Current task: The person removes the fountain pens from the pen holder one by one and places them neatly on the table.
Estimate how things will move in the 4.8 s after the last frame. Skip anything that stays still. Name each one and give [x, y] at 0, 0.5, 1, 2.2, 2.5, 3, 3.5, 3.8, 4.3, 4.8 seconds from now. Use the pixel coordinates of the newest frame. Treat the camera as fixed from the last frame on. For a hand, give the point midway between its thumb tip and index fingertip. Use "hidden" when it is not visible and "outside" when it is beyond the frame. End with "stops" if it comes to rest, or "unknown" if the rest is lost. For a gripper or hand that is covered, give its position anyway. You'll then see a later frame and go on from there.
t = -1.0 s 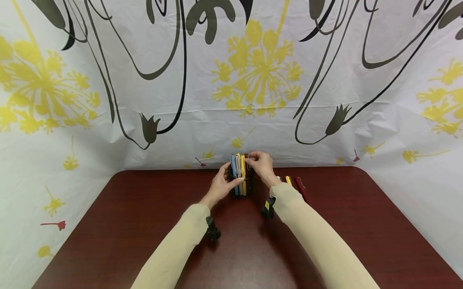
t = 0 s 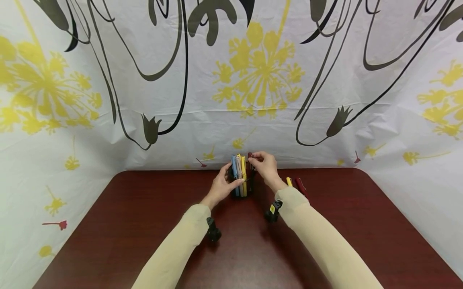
dark red fountain pen: [249, 170] [255, 160] [262, 156] [293, 172] [304, 178] [316, 187] [317, 192] [317, 194] stops
right hand: [254, 157] [263, 148] [275, 144] [301, 154] [311, 159] [321, 169] [319, 175] [318, 177] [315, 180] [315, 181]

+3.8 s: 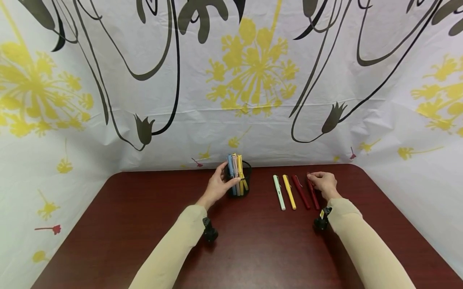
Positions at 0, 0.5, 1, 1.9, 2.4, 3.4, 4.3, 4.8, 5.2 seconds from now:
right hand: [314, 175] [311, 177] [311, 178] [311, 177] [311, 177] [312, 177] [319, 174] [299, 161] [267, 158]

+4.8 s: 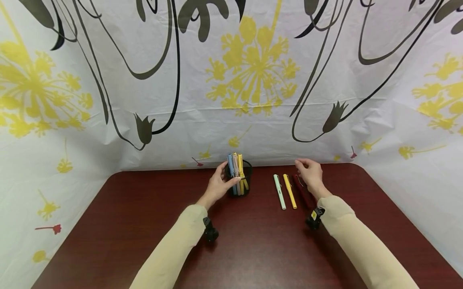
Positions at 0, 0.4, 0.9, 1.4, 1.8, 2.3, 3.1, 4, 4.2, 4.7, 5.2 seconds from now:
yellow fountain pen: [241, 174] [241, 174] [241, 174] [240, 173] [241, 174] [240, 174] [239, 174] [240, 173] [241, 172] [242, 170] [244, 164]
right hand: [300, 161] [268, 157] [245, 158] [244, 157] [241, 157] [240, 158] [240, 159] [242, 157] [243, 156] [246, 154] [250, 150]

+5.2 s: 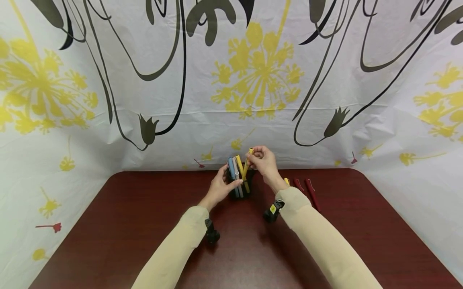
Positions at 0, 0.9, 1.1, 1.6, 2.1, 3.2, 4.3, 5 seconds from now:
yellow fountain pen: [247, 166] [269, 154] [275, 156] [290, 162] [304, 169] [330, 186] [324, 194] [323, 195]
right hand: [253, 152] [277, 137] [283, 139] [299, 145] [314, 151] [334, 167] [324, 180] [322, 181]

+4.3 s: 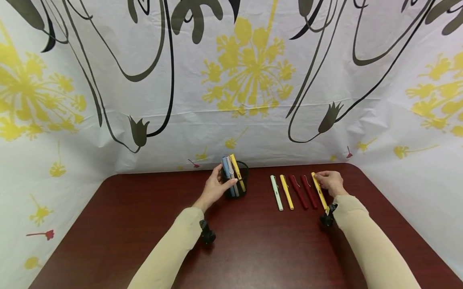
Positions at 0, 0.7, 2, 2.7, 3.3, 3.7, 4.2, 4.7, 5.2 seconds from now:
right hand: [320, 176] [317, 177] [321, 176] [305, 158] [257, 155] [242, 157] [238, 158] [236, 158] [234, 159]

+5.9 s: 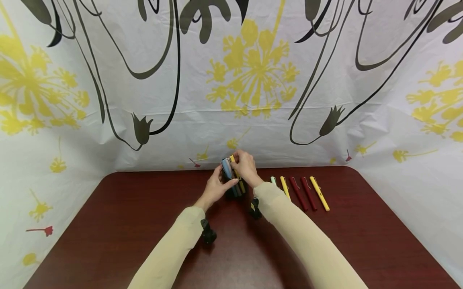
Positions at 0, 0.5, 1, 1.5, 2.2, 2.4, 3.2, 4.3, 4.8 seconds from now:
yellow fountain pen: [238, 173] [238, 172] [240, 167] [245, 156] [263, 150] [270, 152] [305, 168] [333, 190] [334, 193]
right hand: [236, 160] [237, 159] [243, 153] [253, 142] [276, 135] [283, 136] [316, 150] [337, 173] [334, 178]

